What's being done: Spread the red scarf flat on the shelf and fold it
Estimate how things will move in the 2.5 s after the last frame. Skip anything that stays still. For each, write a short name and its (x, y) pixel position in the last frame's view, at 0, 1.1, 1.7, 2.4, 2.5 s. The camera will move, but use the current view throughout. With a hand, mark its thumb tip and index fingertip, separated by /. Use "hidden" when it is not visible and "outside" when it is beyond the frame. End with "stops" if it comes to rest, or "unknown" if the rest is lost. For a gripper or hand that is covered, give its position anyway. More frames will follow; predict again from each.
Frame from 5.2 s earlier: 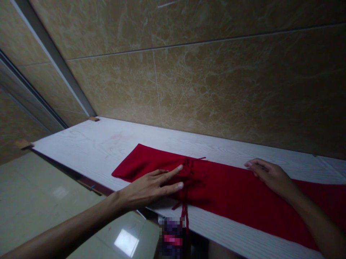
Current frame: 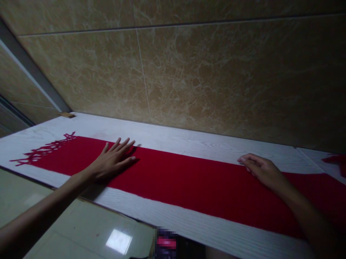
left hand: (136, 158)/(136, 142) (158, 171)/(156, 152) (211, 160)/(213, 149) (209, 156)/(216, 149) (209, 157)/(216, 150)
right hand: (238, 157)/(238, 164) (238, 159)/(238, 166) (212, 175)/(209, 163) (220, 173)/(215, 160) (218, 175)/(213, 162)

